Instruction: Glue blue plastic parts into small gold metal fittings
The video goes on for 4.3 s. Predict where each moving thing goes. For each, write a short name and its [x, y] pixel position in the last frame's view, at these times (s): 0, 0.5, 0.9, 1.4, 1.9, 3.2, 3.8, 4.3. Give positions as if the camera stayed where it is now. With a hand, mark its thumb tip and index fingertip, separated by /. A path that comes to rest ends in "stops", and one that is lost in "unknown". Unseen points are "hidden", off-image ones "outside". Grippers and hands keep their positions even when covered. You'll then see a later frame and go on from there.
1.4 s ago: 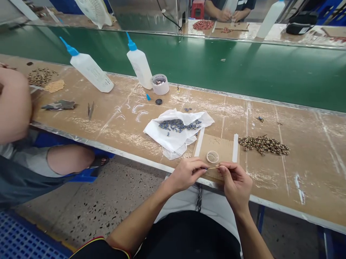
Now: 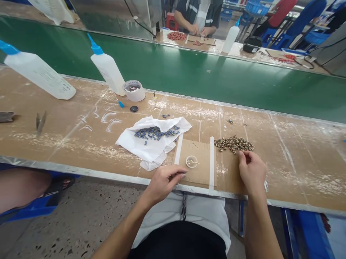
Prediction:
small blue plastic part: [186, 173] [185, 175] [193, 180] [198, 181] [198, 183] [201, 192] [200, 195] [194, 190]
small gold metal fitting: hidden [241, 162] [214, 179] [202, 180] [201, 182] [205, 192] [202, 196] [195, 189]
left hand: [184, 175]/[188, 174] [184, 176]/[188, 175] [192, 183]/[197, 181] [196, 182]/[199, 184] [194, 181]/[195, 188] [201, 194]/[202, 199] [195, 194]/[197, 204] [190, 189]/[192, 198]
right hand: [240, 151]/[239, 154] [241, 164]/[240, 161] [216, 182]/[213, 176] [205, 182]/[204, 179] [202, 186]/[203, 191] [206, 194]/[204, 193] [202, 199]/[205, 208] [196, 192]/[196, 200]

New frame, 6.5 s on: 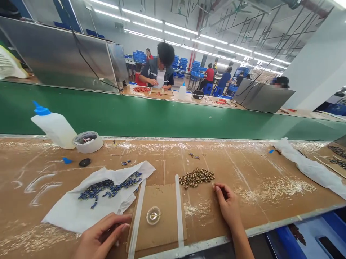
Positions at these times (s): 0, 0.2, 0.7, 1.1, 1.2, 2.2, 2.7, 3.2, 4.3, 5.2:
thin wooden glue stick: [156, 215] [156, 215] [156, 215] [156, 215] [156, 215] [156, 222] [161, 233] [159, 235] [158, 220] [158, 220]
small blue plastic part: hidden [132, 219] [139, 230] [142, 234] [141, 233] [146, 242] [153, 240] [153, 240] [151, 241] [156, 244]
left hand: [130, 225]/[132, 217] [132, 219]/[136, 211] [138, 231]/[142, 228] [141, 235]/[144, 234] [140, 234]/[145, 231] [146, 245]/[151, 240] [151, 243]/[157, 240] [152, 244]/[156, 243] [149, 243]/[154, 242] [155, 248]/[160, 245]
right hand: [216, 187]/[213, 186] [217, 188]/[214, 187] [220, 192]/[220, 190] [194, 209]/[193, 204] [175, 220]/[173, 215] [162, 216]/[160, 222] [170, 226]/[167, 226] [165, 232]/[163, 232] [193, 198]/[192, 194] [185, 221]/[186, 217]

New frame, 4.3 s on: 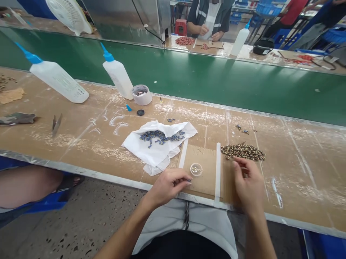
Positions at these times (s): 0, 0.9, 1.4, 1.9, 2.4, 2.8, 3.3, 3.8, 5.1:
small blue plastic part: [190, 181] [195, 186] [201, 192] [201, 197] [198, 198] [203, 208] [205, 199] [206, 209] [205, 206]
small gold metal fitting: hidden [221, 178] [205, 191] [204, 197] [200, 198] [206, 209] [208, 199] [208, 211] [207, 206]
left hand: [188, 182]/[191, 182] [194, 188]/[199, 187] [200, 190]/[203, 195] [198, 193]/[197, 202] [195, 195]/[194, 204] [203, 207]/[202, 211] [203, 198]/[201, 204] [204, 206]/[203, 213] [203, 208]/[200, 216]
right hand: [234, 165]/[232, 161] [223, 180]/[224, 177] [207, 194]/[204, 192] [207, 197]/[209, 206] [202, 199]/[204, 205] [209, 208]/[205, 205] [208, 201]/[207, 199] [209, 212]/[210, 218] [208, 208]/[208, 211]

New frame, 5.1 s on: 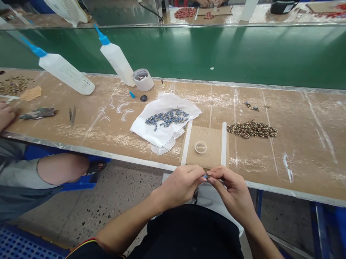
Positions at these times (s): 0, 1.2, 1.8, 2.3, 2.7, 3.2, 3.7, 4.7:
small blue plastic part: [206, 176] [229, 150] [254, 112] stops
small gold metal fitting: [209, 176] [233, 151] [257, 113] stops
small blue plastic part: hidden hidden hidden [159, 135] [169, 146] [176, 156] [171, 160] hidden
left hand: [205, 178]/[203, 185] [180, 141]/[183, 143] [162, 125]/[164, 126] [159, 129]/[157, 134] [171, 146]/[168, 144] [177, 154]/[180, 159] [172, 160]/[176, 161] [177, 156]/[185, 155]
right hand: [211, 179]/[210, 181] [232, 154]/[231, 156] [273, 120]/[273, 122] unknown

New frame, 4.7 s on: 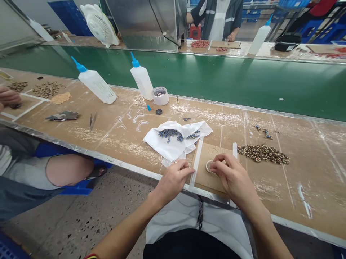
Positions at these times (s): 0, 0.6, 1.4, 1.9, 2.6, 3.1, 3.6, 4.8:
thin wooden glue stick: [211, 167] [211, 166] [213, 165] [227, 171] [220, 177] [219, 177] [219, 176] [213, 165]
left hand: [189, 171]/[196, 171] [188, 170]/[188, 174] [206, 178]/[209, 180] [208, 182]/[211, 183] [211, 182]/[211, 185] [211, 182]/[211, 185] [211, 182]/[212, 184] [205, 181]/[204, 183]
right hand: [216, 167]/[212, 171] [215, 167]/[212, 171] [217, 163]/[214, 167] [239, 170]/[235, 171] [228, 175]/[225, 176] [226, 177]/[224, 175] [226, 177]/[224, 175] [258, 160]/[255, 156]

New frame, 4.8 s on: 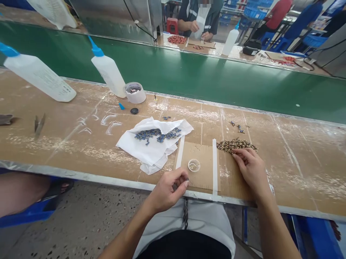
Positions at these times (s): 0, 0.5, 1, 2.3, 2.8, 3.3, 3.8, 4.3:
small blue plastic part: [188, 180] [190, 181] [191, 185] [190, 187] [190, 186] [191, 184] stops
small gold metal fitting: hidden [231, 166] [214, 177] [193, 186] [192, 185] stops
right hand: [235, 155]/[232, 152] [233, 167]/[233, 169] [216, 179]/[217, 178] [194, 186]/[198, 194] [193, 186]/[197, 194] [197, 187]/[197, 189] [196, 184]/[195, 190] [195, 185]/[193, 187]

